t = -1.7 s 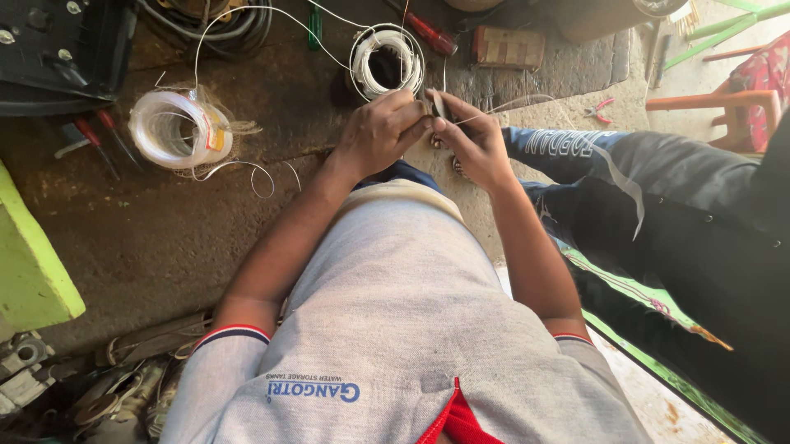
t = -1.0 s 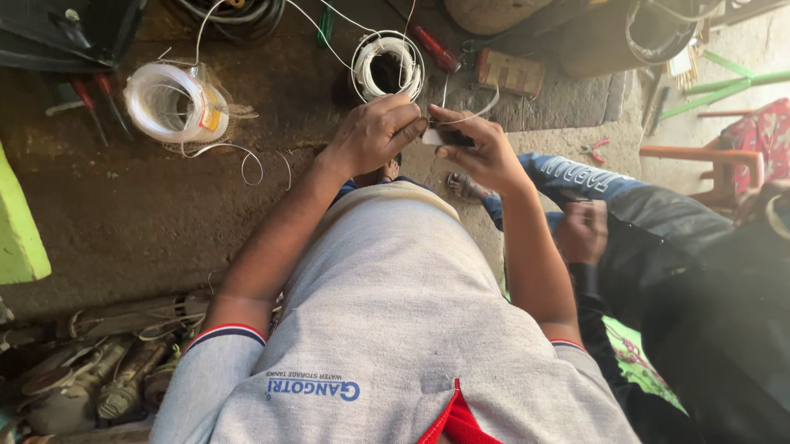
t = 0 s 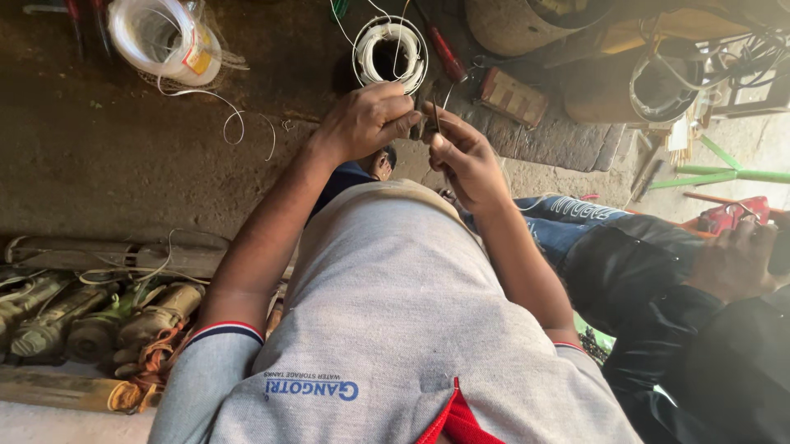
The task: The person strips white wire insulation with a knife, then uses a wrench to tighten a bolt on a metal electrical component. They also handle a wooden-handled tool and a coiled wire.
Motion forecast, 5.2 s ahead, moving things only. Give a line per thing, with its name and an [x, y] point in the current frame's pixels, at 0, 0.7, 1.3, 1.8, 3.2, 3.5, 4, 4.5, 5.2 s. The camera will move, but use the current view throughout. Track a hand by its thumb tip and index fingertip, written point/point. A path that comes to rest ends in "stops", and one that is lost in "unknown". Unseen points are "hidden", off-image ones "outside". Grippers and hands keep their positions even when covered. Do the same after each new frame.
flat knife blade: [437, 123] [578, 161] [463, 129] [444, 81] [413, 80] stops
white lead wire with stripped end: [444, 136] [498, 130] [446, 114] [411, 114] stops
plastic-wrapped white wire coil: [164, 39] [164, 39] [164, 39] [73, 40] outside stops
round brass-colored metal motor cover: hidden hidden hidden hidden outside outside outside [109, 29] [113, 34]
left hand: [419, 119]/[395, 120] [418, 117]/[391, 120] [247, 78]/[193, 56] [107, 80]/[78, 60] outside outside outside [77, 18]/[74, 14] outside
right hand: [436, 141]/[428, 107] [579, 160]/[590, 131] [462, 143]/[467, 110] [442, 107]/[434, 66] [323, 115]/[323, 102] [222, 87]/[214, 65] outside outside outside

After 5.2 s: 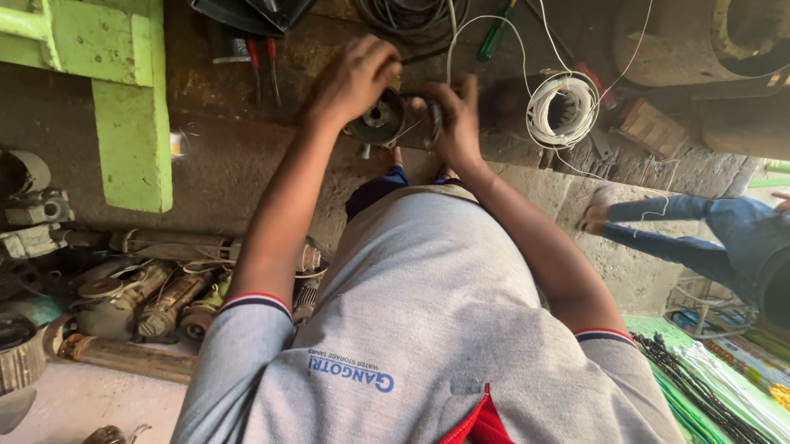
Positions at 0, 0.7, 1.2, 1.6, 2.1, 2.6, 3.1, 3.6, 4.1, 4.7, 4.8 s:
round brass-colored metal motor cover: [377, 118] [385, 121] [396, 116] [396, 116] [446, 118] [439, 119] [438, 130] [432, 118] [433, 106] [467, 81] [464, 76]
metal wrench: [436, 117] [451, 112] [462, 109] [464, 123] [482, 95] [485, 111] [499, 101] [475, 82] [483, 88] hidden hidden
left hand: [396, 65]/[386, 54] [402, 59]/[379, 67] [412, 54]/[403, 49] [415, 16]/[390, 14] [460, 74]/[453, 65] [460, 71]/[449, 78] [473, 75]/[457, 59] [465, 50]/[451, 63] [461, 48]/[455, 63] [491, 44]/[480, 51] [486, 45]/[469, 35]
right hand: [415, 103]/[423, 89] [412, 138]/[396, 118] [448, 97]/[438, 90] [449, 108]/[443, 100] [469, 88]/[466, 72] [479, 87]/[461, 95] [496, 67]/[462, 92] [469, 56]/[439, 63] [476, 62]/[442, 81] [467, 131]/[453, 127] [457, 144]/[456, 127]

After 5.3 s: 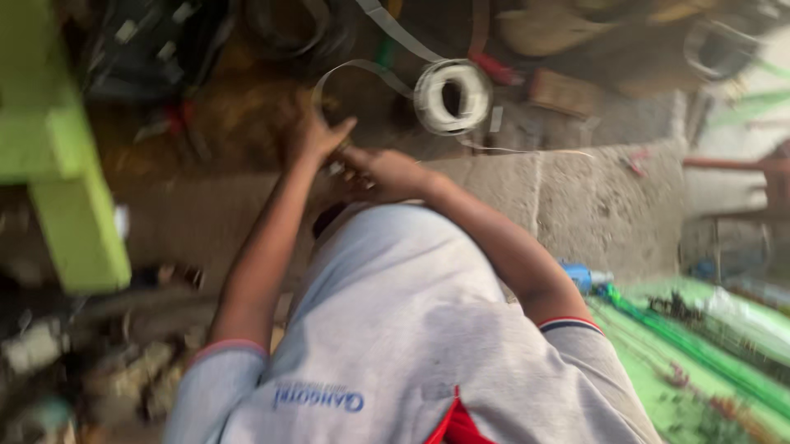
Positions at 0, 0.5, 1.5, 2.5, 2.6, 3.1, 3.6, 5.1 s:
round brass-colored metal motor cover: [339, 154] [314, 151] [330, 153] [280, 125] [278, 121] [277, 130] [268, 125] [271, 136]
left hand: [353, 122]/[304, 89] [333, 151]/[289, 108] [348, 157]/[308, 136] [280, 97]/[271, 91] [273, 95]/[271, 89] [264, 106]/[271, 109] [241, 94]/[258, 96] [254, 151]/[256, 137]
right hand: [351, 199]/[332, 155] [341, 164]/[344, 133] [358, 154]/[355, 141] [311, 75]/[312, 51] [304, 82]/[303, 61] [314, 153]/[310, 127] [315, 163]/[307, 105] [348, 152]/[347, 142]

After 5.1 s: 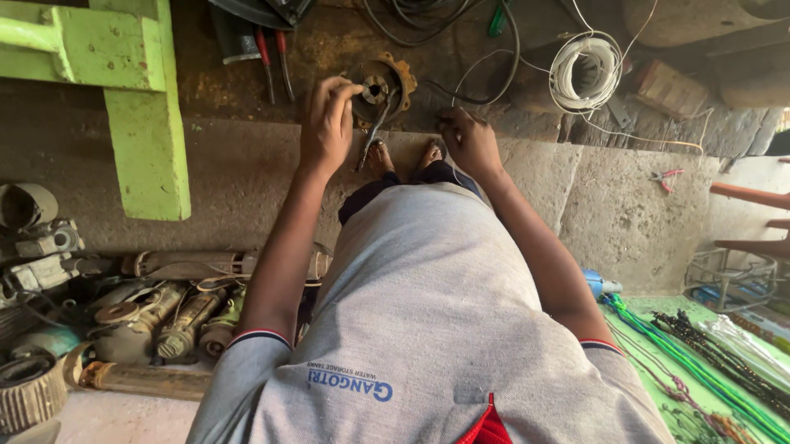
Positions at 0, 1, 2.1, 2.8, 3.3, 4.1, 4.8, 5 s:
round brass-colored metal motor cover: [380, 86] [380, 86] [380, 86] [391, 94] [385, 91] [378, 78] [373, 93] [360, 88]
left hand: [349, 101]/[355, 87] [443, 125]/[451, 105] [429, 144]/[431, 137] [401, 119]/[381, 57] [394, 129]/[372, 56] [397, 106]/[362, 44] [372, 48]/[366, 60] [344, 46]/[351, 63]
right hand: [441, 124]/[441, 112] [478, 110]/[511, 61] [571, 177]/[577, 175] [431, 132]/[426, 113] [442, 131]/[435, 122] [424, 113]/[427, 88] [411, 121]/[408, 111] [412, 130]/[406, 121]

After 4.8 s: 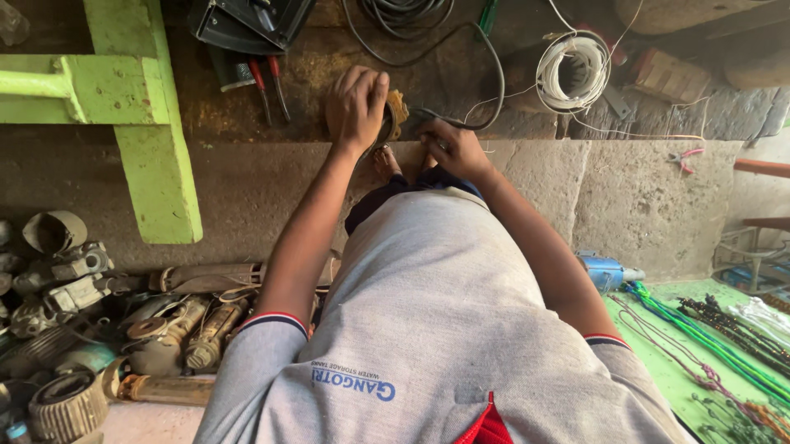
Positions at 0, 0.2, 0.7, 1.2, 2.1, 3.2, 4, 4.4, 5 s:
round brass-colored metal motor cover: [388, 117] [376, 114] [353, 121] [385, 108] [386, 108] [391, 113] [383, 127] [386, 124] [379, 129]
metal wrench: [434, 139] [436, 146] [433, 143] [433, 146] hidden hidden [425, 135] [403, 126] [409, 137]
left hand: [384, 76]/[379, 86] [358, 77]/[364, 91] [331, 82]/[345, 95] [376, 66]/[370, 72] [376, 65]/[372, 72] [371, 82]/[365, 69] [375, 86]/[367, 63] [389, 74]/[367, 77] [385, 89]/[371, 100]
right hand: [426, 139]/[422, 130] [427, 148]/[421, 140] [422, 141]/[416, 134] [426, 150]/[420, 147] [417, 115]/[411, 117] [411, 98]/[415, 98] [416, 152]/[410, 125] [415, 161]/[417, 119] [406, 166]/[421, 155]

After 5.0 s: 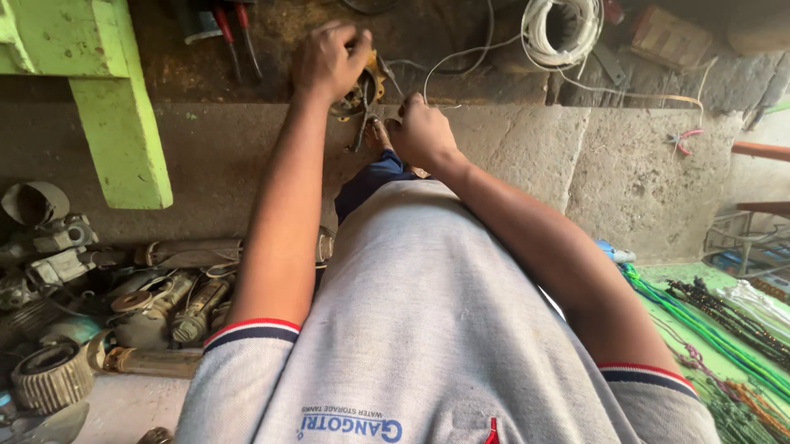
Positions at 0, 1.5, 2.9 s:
round brass-colored metal motor cover: [362, 84] [368, 61] [353, 13]
metal wrench: [395, 89] [403, 69] [408, 80]
left hand: [367, 31]/[351, 46] [359, 14]/outside outside
right hand: [391, 122]/[408, 110] [408, 111]/[416, 91] [431, 99]/[429, 104]

